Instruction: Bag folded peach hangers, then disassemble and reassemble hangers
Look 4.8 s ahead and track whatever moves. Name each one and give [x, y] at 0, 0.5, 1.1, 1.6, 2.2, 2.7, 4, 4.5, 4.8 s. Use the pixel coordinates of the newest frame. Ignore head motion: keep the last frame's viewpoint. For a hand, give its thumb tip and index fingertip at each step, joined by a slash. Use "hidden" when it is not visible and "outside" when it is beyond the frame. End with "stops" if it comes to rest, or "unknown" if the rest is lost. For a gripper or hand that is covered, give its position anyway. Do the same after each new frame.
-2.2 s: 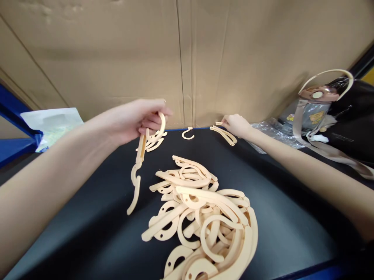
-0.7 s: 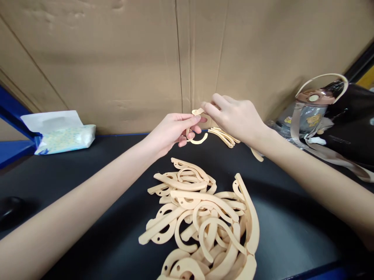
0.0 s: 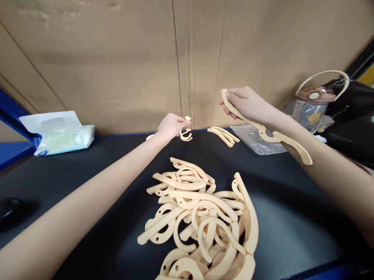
peach hanger arm section: [248, 121] [216, 110] [197, 128] [209, 124] [209, 129] hidden hidden hidden hidden
peach hanger hook: [186, 127] [187, 138] stops
peach hanger end piece: [289, 144] [197, 140] [183, 143] [179, 134] [150, 141] [154, 139] [151, 146] hidden hidden
peach folding hanger: [245, 233] [245, 233] [245, 233] [245, 233] [245, 233] [247, 234] [363, 263] [256, 137] [233, 134]
peach hanger end piece: hidden hidden hidden hidden hidden [240, 183] [223, 194] [186, 132] [187, 141]
left hand: [192, 124]/[190, 129] [185, 111]/[193, 130] [194, 133]/[198, 137] [186, 131]/[185, 136] [166, 137]/[156, 132] [156, 146]/[157, 134] [233, 172]/[234, 187] [190, 126]/[188, 130] [186, 126]/[181, 130]
right hand: [225, 94]/[224, 108] [231, 93]/[231, 94] [207, 130]/[202, 132] [212, 125]/[212, 133] [210, 130]/[211, 131] [231, 182]/[258, 189] [249, 170]/[244, 174] [218, 105]/[217, 108] [219, 104]/[218, 99]

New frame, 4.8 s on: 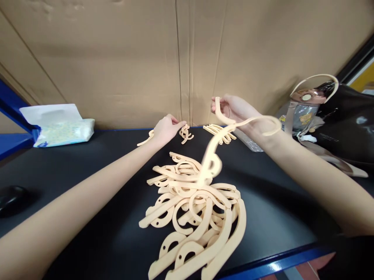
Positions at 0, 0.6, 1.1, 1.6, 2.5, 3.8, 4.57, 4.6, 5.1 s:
peach folding hanger: [229, 129] [209, 135] [206, 144] [207, 147] [208, 148] [208, 152] stops
peach hanger end piece: [186, 137] [186, 137] [186, 137] [180, 139] [159, 139] [164, 139] [164, 132] [164, 132] hidden
left hand: [186, 122]/[180, 126] [188, 142]/[181, 143] [165, 132]/[161, 135] [180, 144]/[177, 144] [154, 134]/[149, 132] [149, 129]/[148, 126] [161, 136]/[160, 131] [160, 136]/[160, 132] [188, 137]/[183, 129]
right hand: [217, 102]/[216, 97] [214, 110]/[214, 104] [209, 116]/[208, 110] [210, 116]/[208, 112] [210, 112]/[208, 110] [207, 113]/[204, 109] stops

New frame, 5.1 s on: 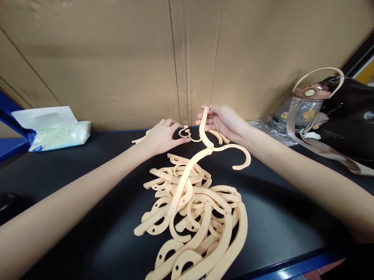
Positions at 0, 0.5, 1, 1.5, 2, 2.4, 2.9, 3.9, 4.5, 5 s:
peach folding hanger: [207, 152] [208, 150] [208, 151] [208, 149] [207, 151] [195, 145] [174, 144] [159, 130] [192, 107] [214, 128]
curved peach hanger arm: hidden hidden hidden hidden hidden hidden [184, 129] [215, 121] [219, 131] hidden
peach hanger hook: hidden hidden hidden hidden hidden hidden [186, 155] [167, 128] [167, 126] [183, 119]
left hand: [186, 138]/[180, 129] [186, 134]/[185, 133] [193, 139]/[194, 138] [184, 134]/[186, 133] [190, 139]/[185, 137] [184, 118]/[190, 135] [183, 142]/[184, 142] [178, 113]/[164, 117] [179, 105]/[185, 113] [190, 116]/[191, 127]
right hand: [206, 111]/[203, 107] [207, 111]/[204, 107] [207, 109]/[204, 107] [207, 111]/[204, 107] [207, 112]/[205, 108] [209, 116]/[209, 110] [188, 127]/[181, 121] [213, 122]/[211, 122] [193, 109]/[195, 115] [199, 114]/[196, 118]

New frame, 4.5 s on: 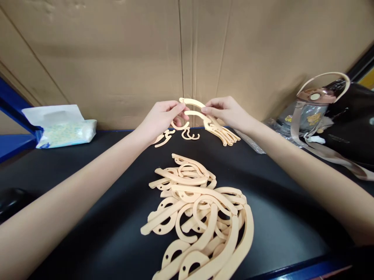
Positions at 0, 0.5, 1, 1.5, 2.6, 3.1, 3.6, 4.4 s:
peach folding hanger: [199, 107] [220, 129] [225, 134] [203, 105] [212, 114] [219, 122] hidden hidden
peach hanger hook: [178, 125] [194, 119] [190, 128] [189, 137] stops
peach hanger end piece: hidden [238, 160] [238, 162] [186, 122] [184, 141] [154, 133] [156, 140] hidden
peach folding hanger: [193, 166] [193, 166] [193, 166] [193, 166] [193, 166] [193, 166] [194, 166] [200, 149]
left hand: [186, 105]/[191, 114] [196, 117]/[197, 127] [193, 124]/[191, 127] [184, 111]/[194, 126] [190, 121]/[187, 131] [166, 128]/[161, 130] [174, 121]/[171, 126] [183, 123]/[183, 124]
right hand: [199, 110]/[201, 115] [205, 115]/[202, 119] [218, 105]/[215, 110] [224, 103]/[225, 100] [214, 118]/[213, 122] [218, 123]/[218, 126] [187, 155]/[195, 157] [197, 125]/[195, 118]

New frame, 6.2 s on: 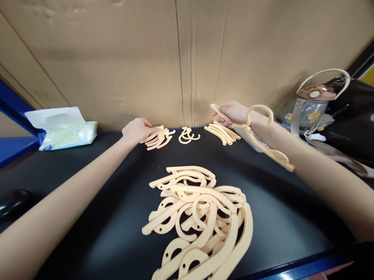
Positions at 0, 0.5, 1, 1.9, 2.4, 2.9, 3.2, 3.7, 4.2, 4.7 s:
peach folding hanger: [250, 128] [203, 109] [189, 122] [183, 127] [184, 124] [202, 110] [203, 111] [207, 120] [217, 117] [203, 111]
curved peach hanger arm: [225, 117] [224, 97] [199, 117] [220, 125] hidden hidden hidden hidden hidden hidden
peach hanger hook: [262, 110] [211, 121] [193, 132] [191, 132] [190, 127] [190, 122] [189, 124] [195, 129] [187, 134] [186, 135]
peach hanger end piece: hidden hidden hidden hidden hidden hidden hidden hidden [225, 135] [200, 134]
left hand: [161, 129]/[151, 127] [189, 100]/[213, 124] [197, 130]/[199, 129] [199, 112]/[195, 132] [194, 92]/[191, 126] [187, 97]/[196, 114] [191, 115]/[197, 124] [197, 124]/[196, 132] [195, 127]/[188, 129] [209, 129]/[204, 136]
right hand: [213, 107]/[215, 116] [238, 96]/[232, 91] [201, 119]/[199, 121] [217, 120]/[214, 123] [188, 116]/[181, 126] [202, 105]/[203, 115] [204, 109]/[201, 109] [210, 118]/[210, 124] [213, 105]/[211, 109] [207, 98]/[212, 93]

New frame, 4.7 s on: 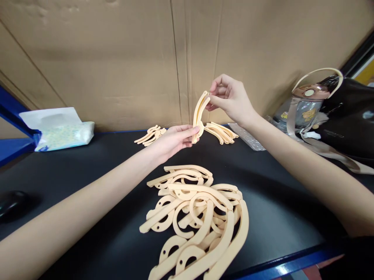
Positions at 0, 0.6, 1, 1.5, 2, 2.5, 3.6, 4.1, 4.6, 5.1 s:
peach folding hanger: [200, 110] [193, 113] [194, 119] [208, 124] [220, 128] hidden hidden hidden hidden hidden
peach hanger end piece: [197, 133] [181, 132] [185, 128] [166, 124] [152, 134] [157, 140] hidden hidden hidden hidden
peach folding hanger: [186, 173] [186, 173] [186, 173] [186, 173] [186, 173] [186, 173] [223, 147] [229, 150] [247, 124] [185, 120]
peach hanger end piece: hidden hidden hidden hidden hidden hidden [180, 133] [185, 125] [147, 132] hidden
left hand: [206, 128]/[200, 135] [188, 125]/[189, 127] [190, 125]/[191, 132] [173, 124]/[173, 129] [159, 126]/[154, 126] [171, 121]/[169, 123] [186, 124]/[187, 129] [189, 126]/[185, 134] [156, 124]/[151, 127] [172, 107]/[187, 125]
right hand: [203, 97]/[208, 93] [202, 115]/[200, 117] [204, 123]/[199, 123] unknown

